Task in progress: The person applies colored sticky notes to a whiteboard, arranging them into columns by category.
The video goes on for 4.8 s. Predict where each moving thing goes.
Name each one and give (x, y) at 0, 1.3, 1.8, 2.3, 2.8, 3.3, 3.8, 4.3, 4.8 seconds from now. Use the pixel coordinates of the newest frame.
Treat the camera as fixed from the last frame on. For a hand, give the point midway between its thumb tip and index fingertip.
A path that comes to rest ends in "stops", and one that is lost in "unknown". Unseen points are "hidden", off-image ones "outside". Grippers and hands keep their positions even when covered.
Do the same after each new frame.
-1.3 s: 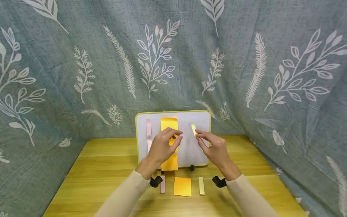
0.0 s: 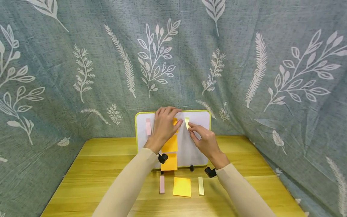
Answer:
left hand: (186, 115) (190, 113) (189, 112) (187, 116) (188, 128) (188, 145) (192, 162) (197, 175) (199, 181)
right hand: (193, 130) (192, 132) (193, 134) (193, 138) (193, 144) (198, 155) (202, 167) (202, 178) (202, 183)

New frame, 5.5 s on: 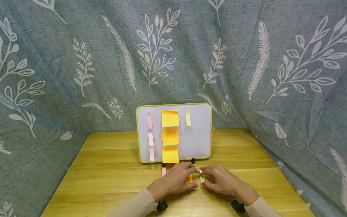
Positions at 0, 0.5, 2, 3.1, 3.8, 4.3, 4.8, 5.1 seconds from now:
pale yellow sticky note strip: (202, 178) (203, 178) (203, 172) (213, 152) (207, 140) (200, 137) (194, 135) (192, 135)
left hand: (202, 176) (203, 173) (206, 175) (206, 174) (206, 171) (202, 159) (193, 144) (186, 130)
right hand: (204, 177) (206, 174) (208, 166) (219, 152) (214, 145) (206, 144) (200, 142) (197, 141)

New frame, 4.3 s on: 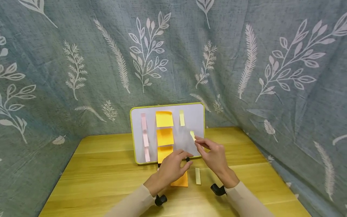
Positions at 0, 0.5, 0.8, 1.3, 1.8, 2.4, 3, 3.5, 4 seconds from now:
pale yellow sticky note strip: (193, 136) (187, 135) (186, 134) (184, 133) stops
left hand: (196, 158) (187, 143) (180, 129) (178, 120) (182, 118) (186, 118) stops
right hand: (199, 142) (194, 141) (191, 140) (189, 139) stops

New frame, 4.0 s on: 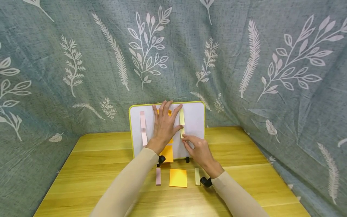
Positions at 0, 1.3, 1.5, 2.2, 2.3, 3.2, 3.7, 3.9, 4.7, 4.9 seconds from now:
left hand: (186, 116) (183, 138) (185, 144) (189, 164) (190, 165) (193, 177) (193, 178) (193, 178) (197, 176) (198, 175)
right hand: (187, 140) (194, 152) (195, 156) (196, 169) (197, 171) (197, 177) (198, 175) (198, 172) (196, 171) (196, 171)

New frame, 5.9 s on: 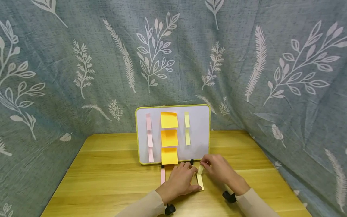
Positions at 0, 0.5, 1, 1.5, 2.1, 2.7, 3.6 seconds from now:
pale yellow sticky note strip: (201, 169) (203, 158) (197, 152) (192, 152) (189, 151) stops
left hand: (202, 178) (202, 178) (202, 176) (194, 161) (188, 146) stops
right hand: (204, 162) (207, 154) (203, 155) (198, 157) (195, 155) (193, 155) (192, 157)

